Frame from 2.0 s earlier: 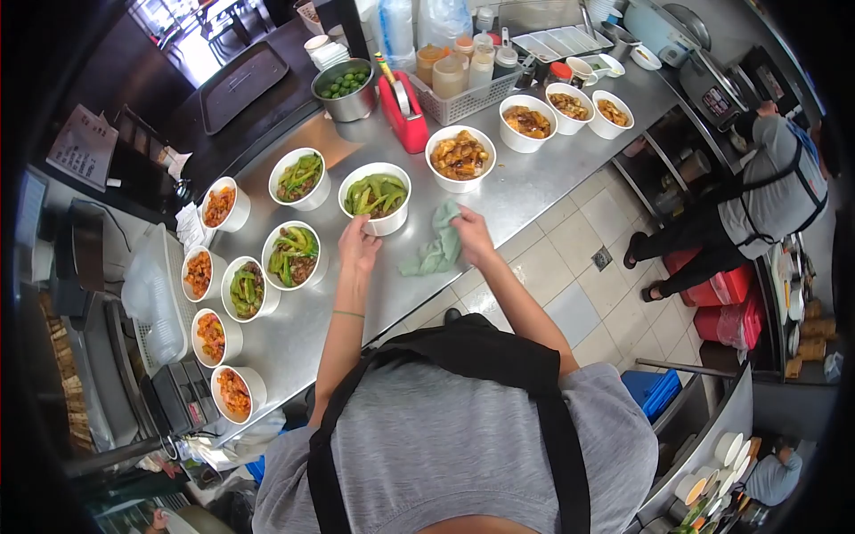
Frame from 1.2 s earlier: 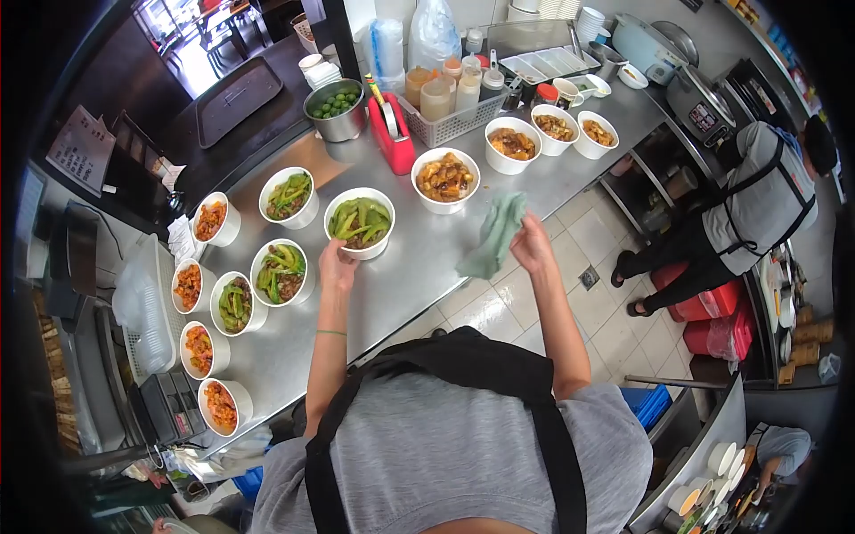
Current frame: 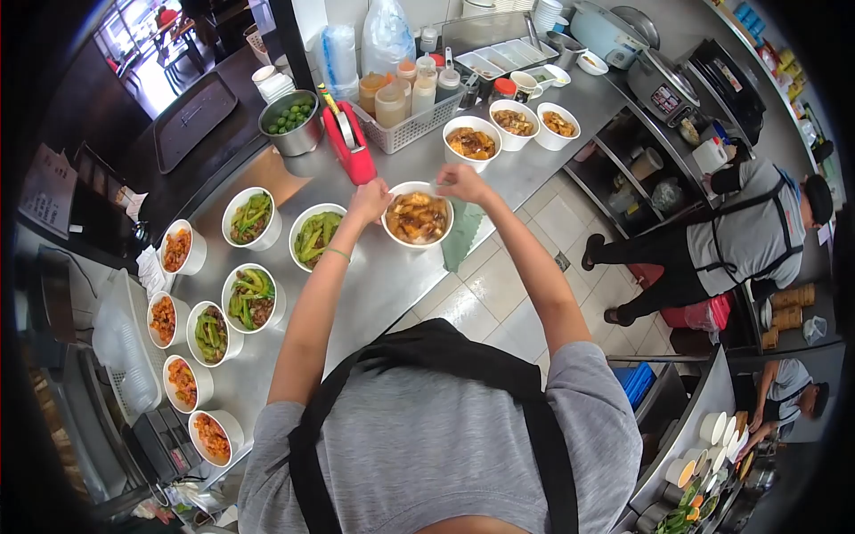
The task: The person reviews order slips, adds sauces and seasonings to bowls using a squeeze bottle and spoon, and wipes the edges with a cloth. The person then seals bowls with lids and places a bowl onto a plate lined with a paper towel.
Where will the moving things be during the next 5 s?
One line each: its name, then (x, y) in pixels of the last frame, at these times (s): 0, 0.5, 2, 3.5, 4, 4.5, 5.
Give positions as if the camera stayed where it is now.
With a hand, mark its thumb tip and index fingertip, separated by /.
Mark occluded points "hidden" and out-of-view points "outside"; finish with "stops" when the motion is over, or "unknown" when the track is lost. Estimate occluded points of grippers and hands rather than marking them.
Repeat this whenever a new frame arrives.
green cloth: (462, 232) (442, 230) hidden (519, 197) (463, 197) (470, 205) (450, 203)
white bowl of brown stir-fry: (417, 218) (412, 172) (407, 165) stops
left hand: (392, 197)/(384, 194) (430, 213)/(405, 190) (439, 495)/(435, 498) (425, 192)/(411, 191) (369, 183)/(355, 188) (111, 318)/(109, 311) (99, 316)/(96, 313)
right hand: (436, 191)/(438, 182) (452, 187)/(446, 180) (520, 523)/(525, 533) (520, 180)/(514, 186) (458, 217)/(445, 191) (451, 194)/(451, 179) (282, 232)/(271, 214)

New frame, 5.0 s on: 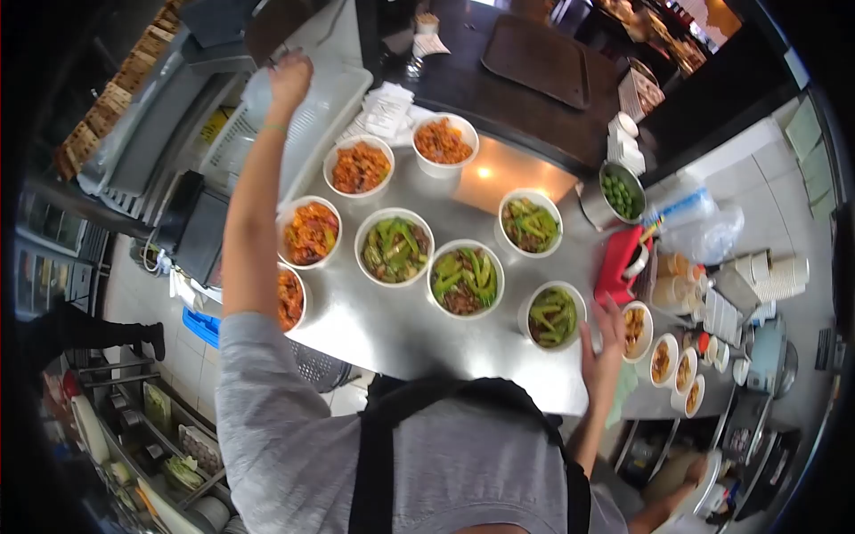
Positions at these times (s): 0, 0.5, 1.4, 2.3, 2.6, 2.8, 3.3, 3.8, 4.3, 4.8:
white bowl of greens and beef: (465, 279) (465, 279) (473, 292) (474, 286) (474, 286) (474, 286) (474, 286) (474, 286) (474, 286) (545, 200)
white bowl of greens and beef: (395, 248) (395, 248) (395, 248) (395, 248) (395, 248) (395, 248) (395, 248) (403, 251) (483, 276) (553, 178)
white bowl of greens and beef: (529, 223) (529, 223) (529, 223) (529, 223) (529, 223) (529, 223) (529, 223) (525, 219) (574, 246) (580, 240)
clear plastic lid: (271, 91) (462, 279) (473, 289) (475, 284) (475, 284) (475, 284) (475, 284) (475, 284) hidden hidden
clear plastic lid: hidden hidden hidden (372, 179) (383, 247) (385, 247) (392, 248) (410, 254) (489, 277) (556, 174)
left hand: (306, 74)/(306, 68) (435, 317)/(444, 309) (461, 277)/(450, 237) (365, 215)/(360, 204) (391, 289)/(389, 278) (389, 263)/(377, 238) (379, 274)/(356, 263) (373, 287)/(381, 288) (462, 292)/(458, 286) (545, 185)/(537, 188)
right hand: (585, 328)/(595, 308) (474, 277)/(481, 247) (472, 281)/(472, 250) (460, 238)/(468, 204) (394, 237)/(397, 206) (388, 234)/(392, 202) (402, 222)/(407, 196) (559, 236)/(563, 242) (603, 252)/(604, 258) (606, 252)/(607, 253)

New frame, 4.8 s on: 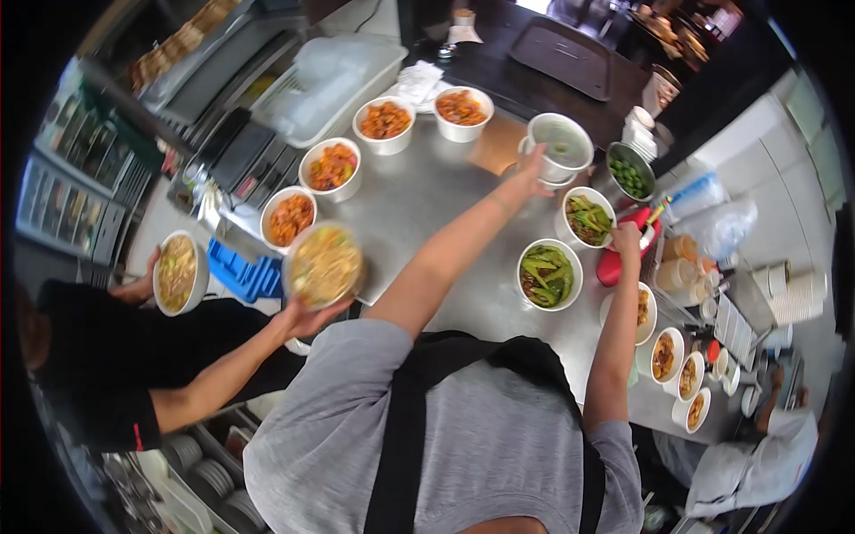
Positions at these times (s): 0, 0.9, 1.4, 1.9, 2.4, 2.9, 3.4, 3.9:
green cloth: (633, 366) (609, 374) (615, 359) (563, 372) (453, 284) (452, 284) (458, 305) (457, 316)
large white bowl of noodle soup: (178, 272) (178, 272) (178, 272) (178, 272) (372, 246) (377, 251) (412, 261) (422, 246)
left hand: (546, 146)/(543, 155) (461, 27)/(457, 28) (529, 120)/(530, 113) (387, 179)/(387, 181) (399, 194)/(399, 193) (395, 196)/(386, 192) (363, 252)/(368, 236) (414, 298)/(399, 295)
right hand: (613, 231)/(613, 233) (626, 352)/(630, 352) (611, 362)/(617, 357) (523, 347)/(526, 343) (438, 220)/(436, 216) (443, 243)/(435, 242) (466, 280)/(459, 276) (463, 307)/(459, 302)

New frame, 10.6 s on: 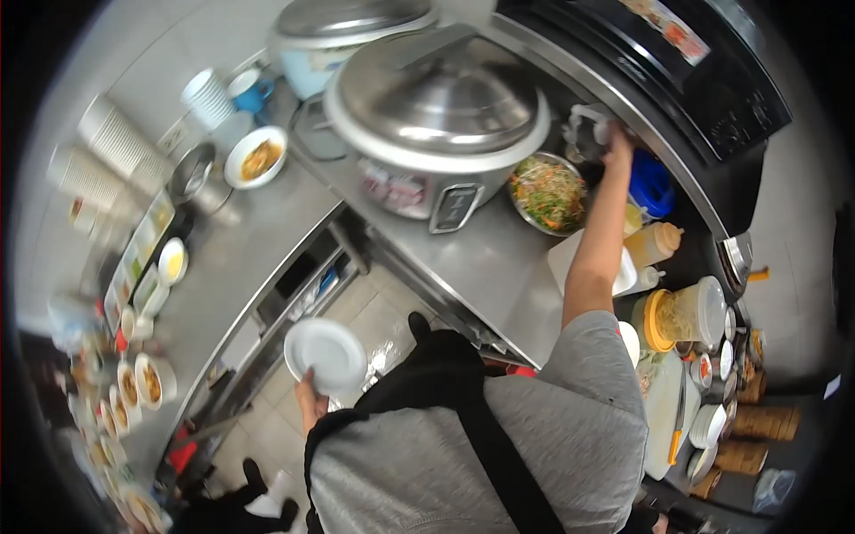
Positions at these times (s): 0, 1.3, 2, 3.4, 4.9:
white plate: (325, 356) (281, 518) outside outside outside
white paper towel: (588, 131) outside outside outside outside
left hand: (311, 369)/(309, 363) outside/(277, 524) outside outside outside
right hand: (611, 122)/(615, 124) outside outside outside outside

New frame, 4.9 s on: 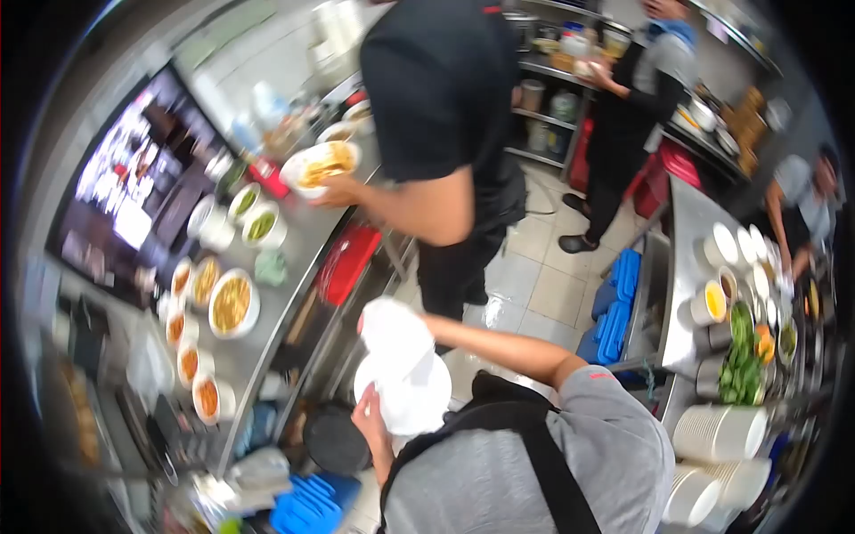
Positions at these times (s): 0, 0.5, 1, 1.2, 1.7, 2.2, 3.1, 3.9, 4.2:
white plate: (403, 388) (402, 398) (504, 393) (528, 363) (492, 263) (324, 218) (314, 216) stops
white paper towel: (395, 336) (476, 299) (642, 295) (639, 301) (614, 199) (519, 203) (418, 198) (348, 194) (338, 167)
left hand: (375, 396)/(372, 387) (385, 407)/(385, 389) (485, 392)/(509, 378) (512, 376)/(538, 363) (471, 269)/(470, 251) (311, 233)/(302, 228) (350, 206)/(369, 199) (329, 201)/(320, 187) (322, 179)/(309, 167)
right hand: (377, 341)/(364, 331) (461, 312)/(443, 307) (590, 266)/(573, 248) (573, 260)/(557, 234) (597, 176)/(574, 183) (498, 198)/(484, 199) (399, 184)/(401, 187) (357, 186)/(345, 178) (351, 162)/(338, 151)

